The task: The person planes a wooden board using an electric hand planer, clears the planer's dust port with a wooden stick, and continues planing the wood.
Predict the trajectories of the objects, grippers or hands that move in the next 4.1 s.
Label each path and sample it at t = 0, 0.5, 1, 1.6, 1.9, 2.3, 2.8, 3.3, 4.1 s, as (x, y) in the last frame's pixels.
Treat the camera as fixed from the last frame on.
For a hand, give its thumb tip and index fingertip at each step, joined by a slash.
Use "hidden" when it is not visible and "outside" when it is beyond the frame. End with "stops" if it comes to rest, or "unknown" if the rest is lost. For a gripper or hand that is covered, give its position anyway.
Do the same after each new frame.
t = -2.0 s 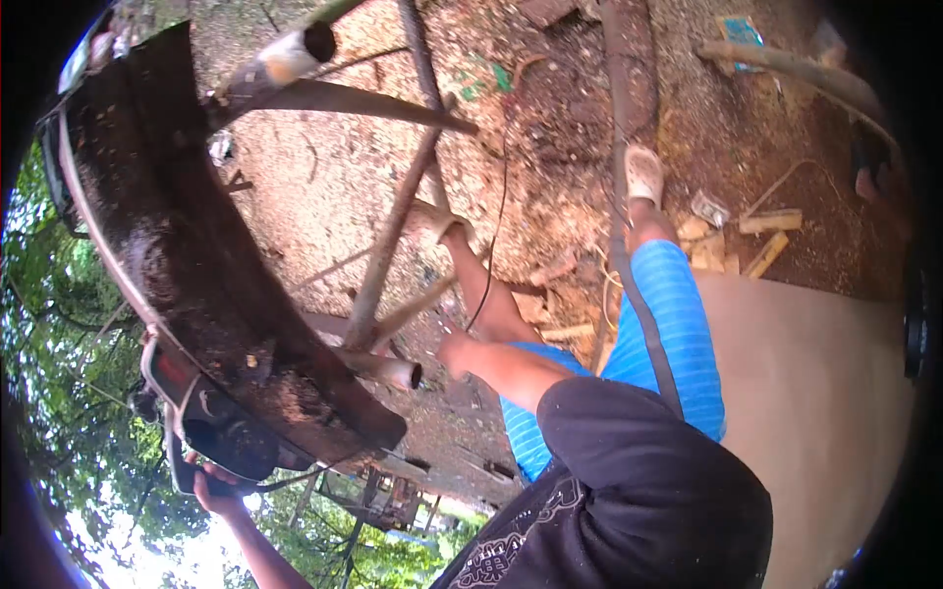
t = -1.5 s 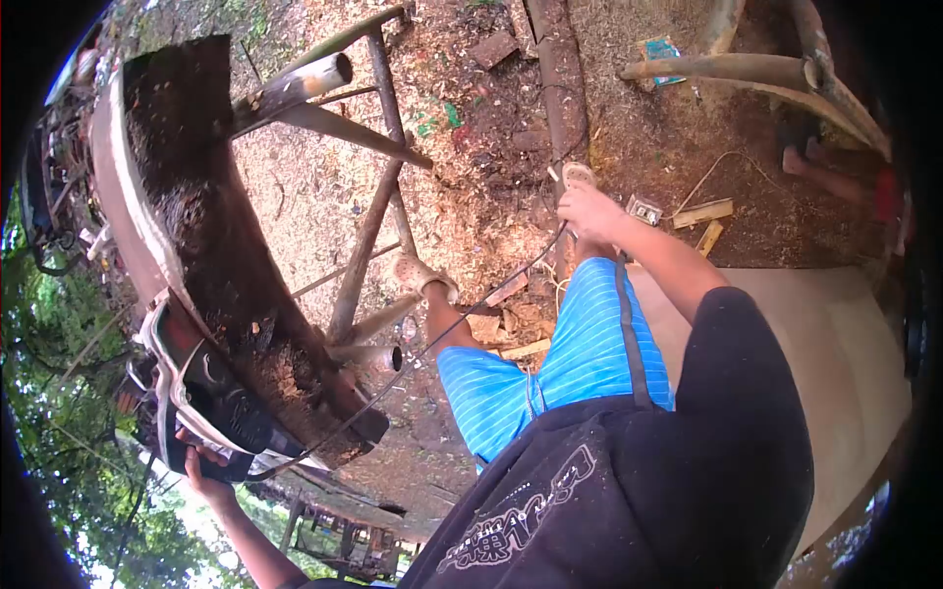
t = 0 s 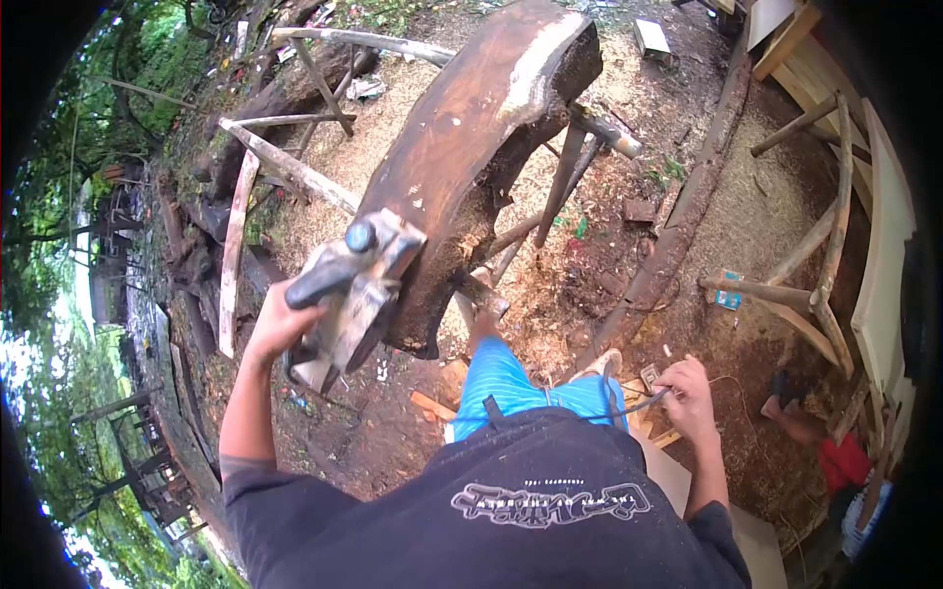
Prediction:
electric hand planer: (351, 294) (374, 279) (499, 121) (549, 16) (423, 152) (351, 241) (498, 11) (475, 39) outside
black power cord: (589, 415) (488, 385) (544, 338) (528, 253) (600, 379) (469, 374) (476, 249) (494, 277) (490, 235)
left hand: (325, 309)/(324, 295) (349, 315)/(347, 298) (468, 113)/(461, 121) outside (399, 127)/(397, 135) (315, 263)/(314, 267) outside outside/(462, 10) outside
right hand: (664, 391)/(662, 386) (634, 376)/(634, 370) (671, 362)/(671, 358) (643, 323)/(643, 319) (633, 348)/(633, 344) (579, 341)/(577, 336) (618, 287)/(617, 285) (648, 338)/(648, 343) (623, 301)/(621, 305)

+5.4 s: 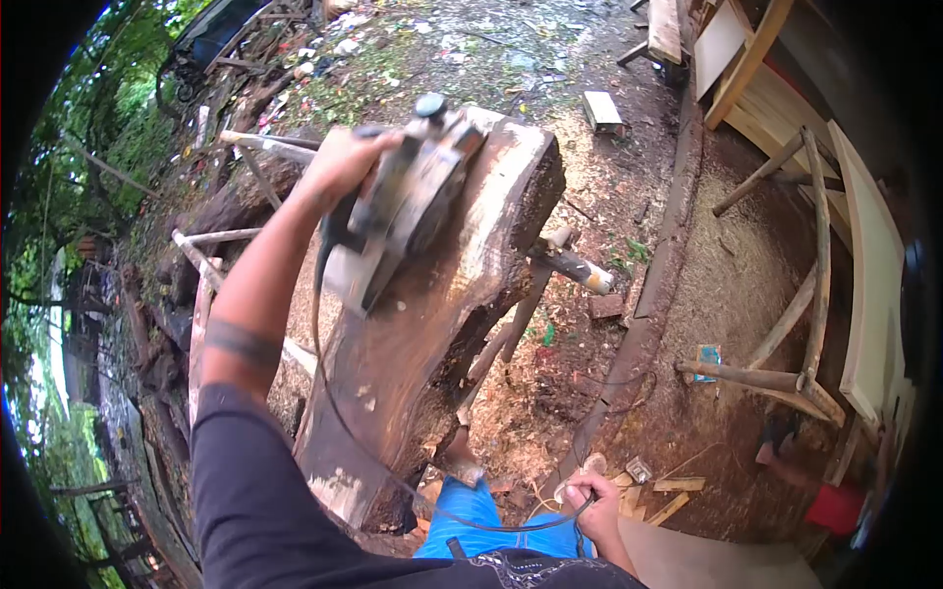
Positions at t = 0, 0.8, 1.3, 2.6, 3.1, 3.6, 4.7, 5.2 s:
electric hand planer: (401, 199) (341, 429) (383, 319) (360, 448) (494, 201) (454, 248) (413, 395) hidden
black power cord: (413, 493) (411, 404) stops
left hand: (400, 139)/(379, 164) (321, 423)/(315, 428) (376, 296)/(361, 312) (334, 471)/(326, 486) (496, 146)/(474, 170) (460, 155)/(442, 177) (408, 368)/(393, 380) unknown
right hand: (567, 491)/(569, 489) (506, 517)/(491, 497) (422, 245)/(409, 210) (598, 490)/(603, 481) (594, 526)/(597, 519) (506, 466)/(499, 438) (566, 508)/(569, 495) unknown

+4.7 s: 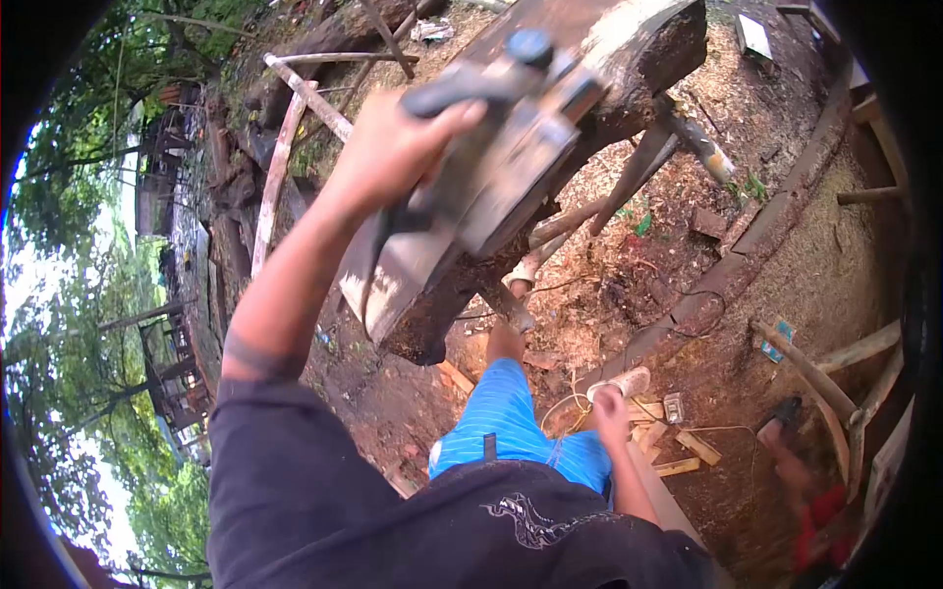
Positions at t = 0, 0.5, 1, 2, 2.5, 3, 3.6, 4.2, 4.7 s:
electric hand planer: (483, 155) hidden hidden (411, 237) outside (363, 224) (443, 55) (489, 14) (309, 279)
black power cord: (365, 302) (365, 302) (365, 302) (502, 484) (624, 412) (391, 489) (430, 404) (419, 308) (353, 466)

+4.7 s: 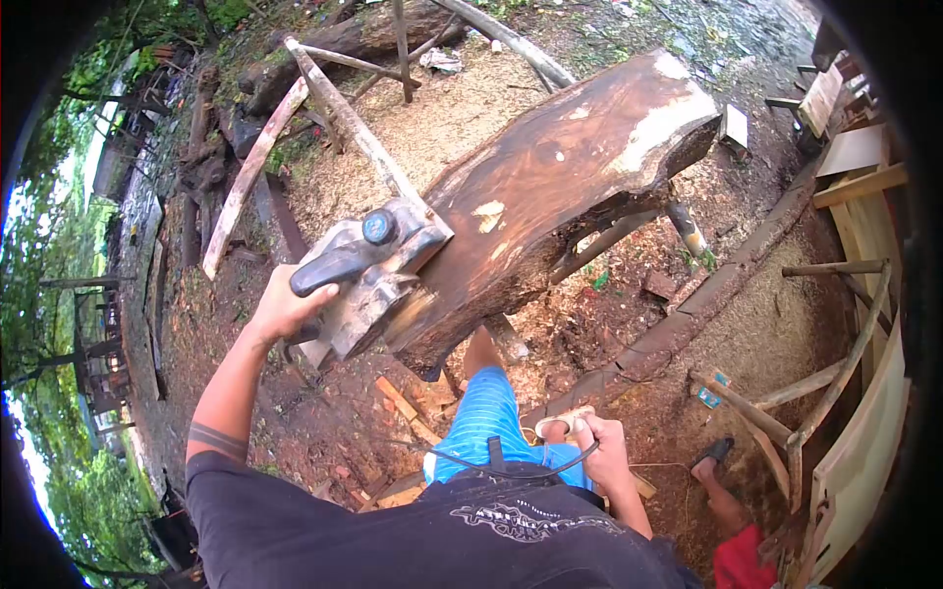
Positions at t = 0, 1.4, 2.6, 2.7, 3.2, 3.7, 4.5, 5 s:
electric hand planer: (365, 277) (714, 388) (701, 437) (711, 415) (398, 331) (422, 306) (707, 103) (499, 239)
black power cord: (457, 459) (496, 522) hidden hidden (441, 441) (499, 472) (671, 305) (638, 519)
left hand: (338, 287)/(332, 284) (737, 368)/(751, 357) (707, 427)/(717, 407) (714, 398)/(725, 377) (296, 325)/(302, 287) (391, 317)/(372, 308) (734, 69)/(710, 70) (505, 193)/(480, 194)
right hand: (579, 423)/(584, 440) (762, 397)/(783, 363) (594, 490)/(600, 482) (557, 467)/(577, 450) (525, 415)/(528, 409) (640, 464)/(649, 464) (669, 456)/(661, 469) (642, 462)/(648, 471)

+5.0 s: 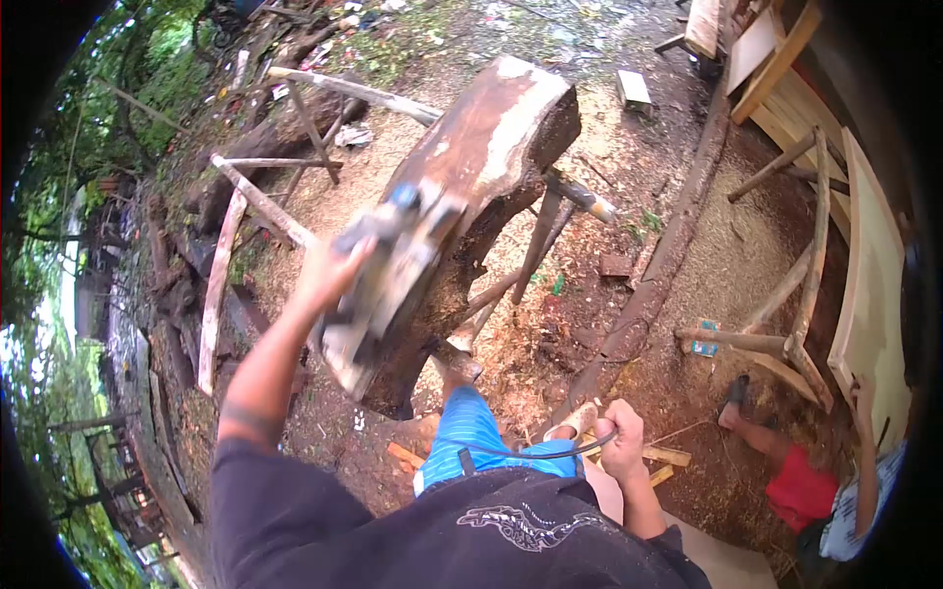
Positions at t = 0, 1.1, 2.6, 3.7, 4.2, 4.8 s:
electric hand planer: (386, 277) (516, 73) (480, 72) (455, 112) (485, 76) (325, 319)
black power cord: (486, 449) (492, 264) (450, 229) (441, 267) (439, 243) (437, 376)
left hand: (374, 241)/(363, 248) (529, 31)/(507, 44) (493, 22)/(472, 36) (455, 70)/(437, 87) (502, 27)/(476, 42) (293, 330)/(285, 343)
right hand: (594, 424)/(608, 431) (598, 383)/(602, 403) (575, 361)/(582, 385) (553, 356)/(570, 367) (563, 364)/(571, 383) (495, 404)/(519, 401)

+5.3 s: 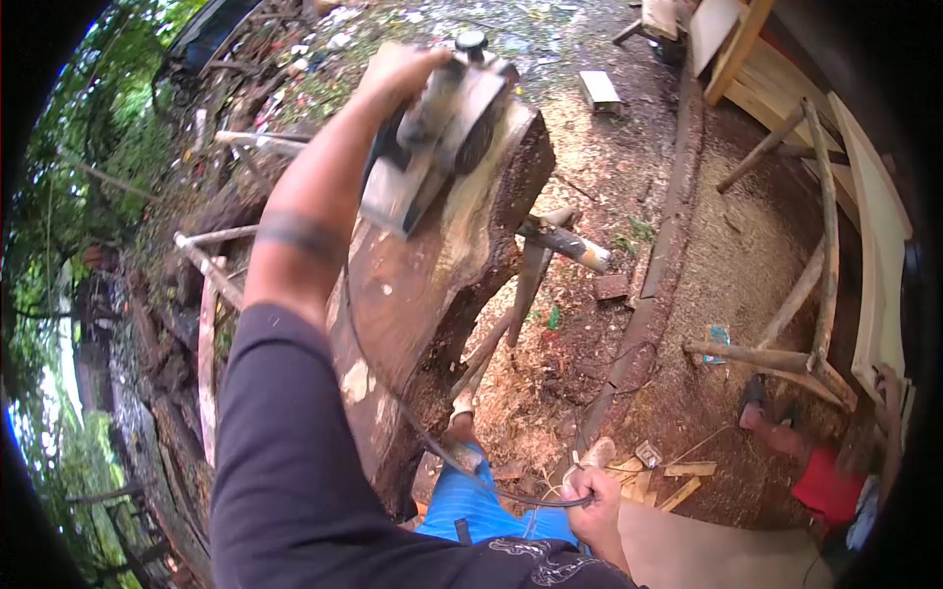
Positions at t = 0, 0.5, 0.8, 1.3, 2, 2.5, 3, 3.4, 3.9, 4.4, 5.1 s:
electric hand planer: (442, 130) (352, 330) (316, 500) (436, 271) (398, 345) (343, 463) (472, 162) (339, 371) (341, 347) (458, 108) (320, 495)
black power cord: (424, 437) (387, 550) outside (463, 543) (445, 567) outside (443, 474) (387, 581) (432, 521) (467, 469) outside
left hand: (447, 55)/(422, 83) (348, 250)/(329, 273) (295, 525)/(289, 516) (431, 230)/(404, 250) (392, 292)/(380, 295) (319, 497)/(311, 483) (476, 84)/(445, 114) (317, 343)/(305, 355) (310, 365)/(301, 381) (464, 42)/(446, 70) (299, 528)/(294, 518)
right hand: (560, 490)/(585, 500) (513, 554)/(544, 558) outside (558, 526)/(592, 529) (567, 561)/(597, 564) (507, 568)/(536, 561) (557, 540)/(583, 542) (497, 569)/(529, 566) (518, 506)/(552, 504) (559, 502)/(585, 515) (475, 576)/(507, 568)

